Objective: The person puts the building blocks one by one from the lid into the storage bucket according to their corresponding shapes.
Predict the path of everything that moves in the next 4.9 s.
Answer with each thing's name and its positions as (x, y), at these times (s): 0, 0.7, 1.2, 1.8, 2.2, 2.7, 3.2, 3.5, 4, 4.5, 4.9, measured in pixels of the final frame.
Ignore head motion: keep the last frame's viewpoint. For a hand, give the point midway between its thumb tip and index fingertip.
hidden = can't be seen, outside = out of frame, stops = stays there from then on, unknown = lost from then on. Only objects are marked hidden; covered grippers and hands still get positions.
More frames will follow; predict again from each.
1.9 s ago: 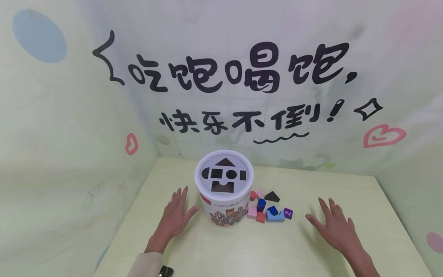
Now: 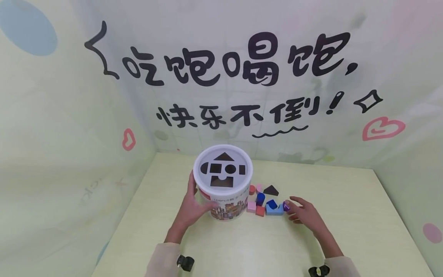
light blue arch block: (274, 211) (274, 211) (275, 210) (275, 210) (276, 209) (278, 206) (279, 195) (280, 190) (278, 182) (272, 177) (264, 175)
right hand: (281, 199) (275, 206) (271, 208) (272, 208) (273, 208) (274, 203) (276, 194) (277, 190) (275, 181) (270, 176) (262, 174)

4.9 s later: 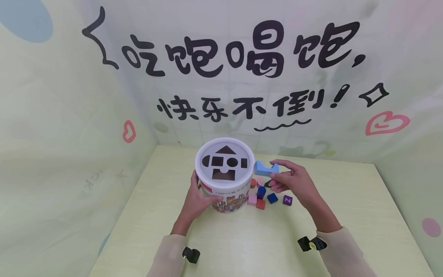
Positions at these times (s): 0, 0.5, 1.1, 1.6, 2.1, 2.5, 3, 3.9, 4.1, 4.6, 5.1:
light blue arch block: (267, 169) (254, 169) (242, 170) (233, 170) (228, 171) (224, 170) (223, 170) (228, 171) (226, 173) stops
right hand: (264, 168) (252, 168) (239, 169) (230, 170) (225, 170) (221, 169) (220, 169) (218, 170) (219, 170) (220, 171) (233, 166)

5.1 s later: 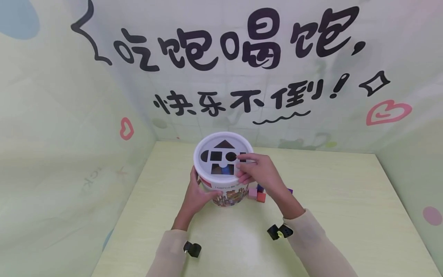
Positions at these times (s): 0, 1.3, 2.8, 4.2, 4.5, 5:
right hand: (231, 162) (253, 161) (257, 177) (254, 183) stops

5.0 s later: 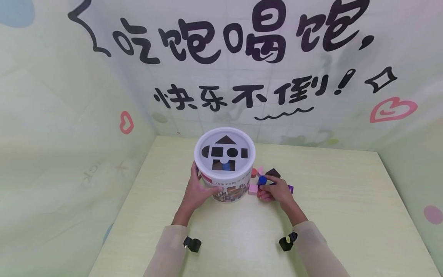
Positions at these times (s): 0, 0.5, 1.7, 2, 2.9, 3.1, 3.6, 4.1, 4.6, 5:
dark blue cylinder block: (262, 181) (262, 179) (263, 166) (263, 163) (263, 158) (263, 157) (261, 153) (259, 150) (254, 148) (249, 145)
right hand: (255, 181) (256, 178) (256, 164) (256, 162) (256, 156) (255, 155) (255, 152) (252, 149) (248, 146) (242, 144)

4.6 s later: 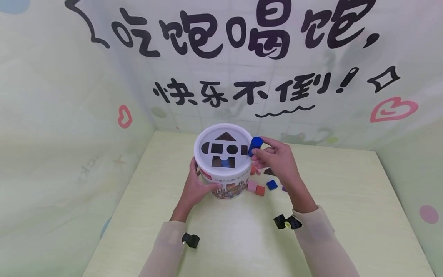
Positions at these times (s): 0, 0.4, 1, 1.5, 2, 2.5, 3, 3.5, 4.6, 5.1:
dark blue cylinder block: (255, 145) (250, 143) (243, 141) (235, 140) (232, 141) (231, 144) hidden hidden hidden hidden
right hand: (248, 143) (243, 141) (235, 139) (227, 139) (225, 139) (225, 140) (228, 140) (232, 140) (247, 143) (251, 146)

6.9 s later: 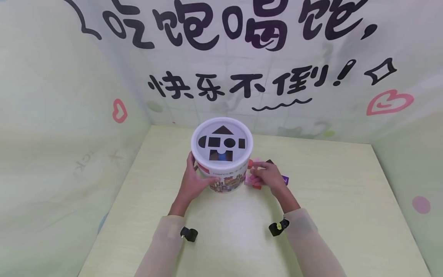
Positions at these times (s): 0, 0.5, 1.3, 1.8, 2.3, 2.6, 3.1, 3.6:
pink cube block: (248, 180) (248, 180) (249, 178) (249, 178) (250, 177) (252, 174) (254, 167) (255, 163)
right hand: (246, 167) (244, 172) (243, 178) (242, 180) (243, 179) (245, 174) (247, 168) (248, 164)

